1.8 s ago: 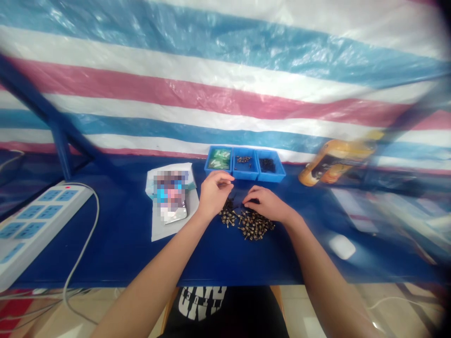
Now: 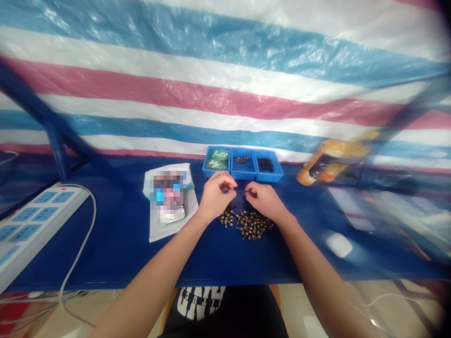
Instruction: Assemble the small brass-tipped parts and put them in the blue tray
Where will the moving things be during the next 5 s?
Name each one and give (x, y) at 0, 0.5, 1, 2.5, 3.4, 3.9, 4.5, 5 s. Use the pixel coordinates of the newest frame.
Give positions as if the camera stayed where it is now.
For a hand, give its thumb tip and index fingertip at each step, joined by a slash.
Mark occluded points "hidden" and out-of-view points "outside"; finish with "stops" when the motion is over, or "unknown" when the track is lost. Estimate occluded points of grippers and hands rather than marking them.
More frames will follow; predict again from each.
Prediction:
left hand: (233, 192)/(235, 188) (233, 191)/(234, 191) (228, 190)/(234, 186) (238, 185)/(240, 185) (239, 184)/(238, 182) (233, 183)/(234, 184) (227, 196)/(231, 194) (226, 191)/(230, 190)
right hand: (249, 194)/(245, 193) (247, 199)/(246, 196) (249, 186)/(258, 198) (243, 188)/(243, 183) (257, 175)/(257, 184) (251, 178)/(250, 180) (228, 220)/(235, 208) (223, 223)/(226, 216)

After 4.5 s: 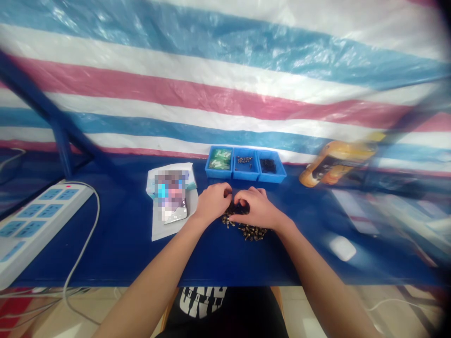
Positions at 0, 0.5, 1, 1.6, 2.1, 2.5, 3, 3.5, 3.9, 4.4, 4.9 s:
small brass-tipped part: hidden hidden (233, 200) (245, 187) (250, 170) hidden hidden hidden hidden hidden hidden
left hand: (229, 196)/(233, 194) (228, 191)/(232, 191) (227, 184)/(232, 184) (243, 189)/(246, 188) (239, 184)/(241, 183) (225, 179)/(228, 181) (225, 179)/(227, 180) (226, 179)/(229, 182) stops
right hand: (230, 221)/(237, 208) (225, 223)/(229, 216) (236, 200)/(236, 203) (247, 183)/(248, 191) (251, 178)/(251, 181) (240, 200)/(240, 203) (238, 206)/(231, 204) (239, 207)/(232, 209) (238, 207)/(235, 210) (240, 205)/(238, 207) (241, 204)/(238, 206)

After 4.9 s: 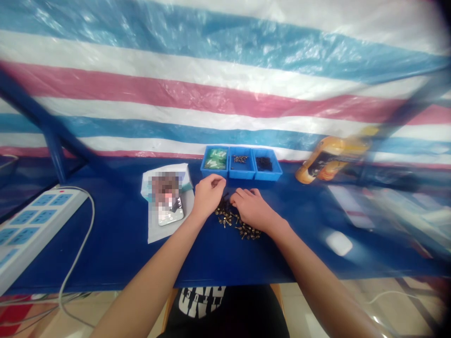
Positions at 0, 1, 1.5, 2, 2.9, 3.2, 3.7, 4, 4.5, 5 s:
left hand: (224, 181)/(227, 183) (237, 189)/(240, 188) (237, 186)/(239, 189) (234, 180)/(232, 189) (235, 184)/(232, 184) (236, 185)/(236, 183) (237, 186)/(238, 184) stops
right hand: (238, 203)/(235, 205) (244, 188)/(238, 187) (241, 189)/(237, 187) (244, 185)/(242, 185) (241, 187)/(241, 185) stops

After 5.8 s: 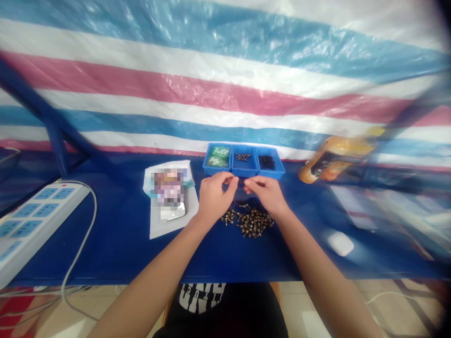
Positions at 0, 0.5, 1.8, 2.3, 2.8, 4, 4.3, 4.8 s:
small black plastic part: (244, 181) (254, 175) (245, 180) (244, 182) (243, 182) (245, 182) stops
left hand: (236, 180)/(237, 181) (235, 184)/(228, 181) (244, 187)/(246, 178) (244, 185)/(243, 185) (242, 184)/(241, 186) (243, 185)/(241, 191) stops
right hand: (245, 181)/(244, 184) (256, 173)/(255, 175) (247, 181)/(245, 183) (246, 182)/(244, 185) (244, 184)/(244, 181) (248, 180)/(247, 183) (249, 179)/(248, 182) (251, 177)/(250, 181)

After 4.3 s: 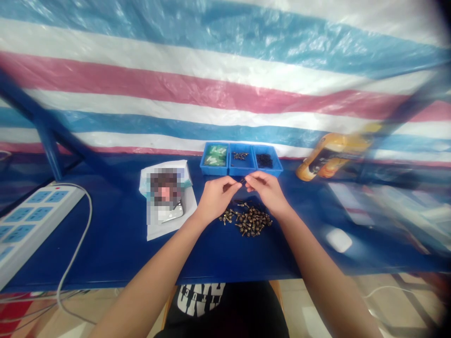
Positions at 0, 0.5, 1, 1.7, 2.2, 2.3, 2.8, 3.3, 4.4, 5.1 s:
left hand: (240, 184)/(239, 191) (241, 185)/(240, 192) (242, 186)/(240, 193) (241, 184)/(239, 190) (240, 187)/(240, 191) (240, 186)/(240, 190) (237, 183)/(238, 184) (238, 187)/(241, 188) (230, 182)/(233, 180) (232, 186)/(235, 184)
right hand: (247, 178)/(246, 181) (248, 176)/(248, 180) (249, 175)/(248, 176) (263, 167)/(264, 175) (242, 182)/(241, 185) (242, 183)/(241, 187) (242, 180)/(244, 186) (238, 186)/(239, 188) (251, 181)/(249, 184) (247, 194)/(244, 194)

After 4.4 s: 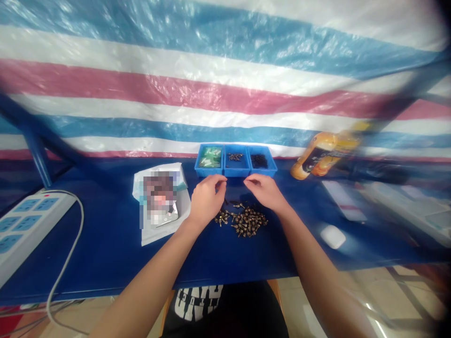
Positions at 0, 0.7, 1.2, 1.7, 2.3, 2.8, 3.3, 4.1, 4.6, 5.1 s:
small brass-tipped part: hidden (239, 195) (237, 185) (236, 184) (234, 184) (231, 186) (239, 182) hidden hidden hidden
left hand: (225, 184)/(228, 182) (227, 187)/(230, 186) (234, 187)/(238, 186) (233, 186)/(237, 186) (233, 188)/(236, 187) (231, 187)/(231, 189) (229, 184)/(229, 186) (222, 192)/(225, 189) (225, 194)/(227, 197) (230, 190)/(234, 186)
right hand: (245, 182)/(244, 185) (242, 195)/(239, 195) (238, 185)/(237, 186) (237, 183)/(235, 185) (235, 184)/(236, 186) (233, 185)/(235, 192) (239, 179)/(240, 186) (237, 209)/(236, 203) (237, 207)/(236, 206) (242, 185)/(237, 183)

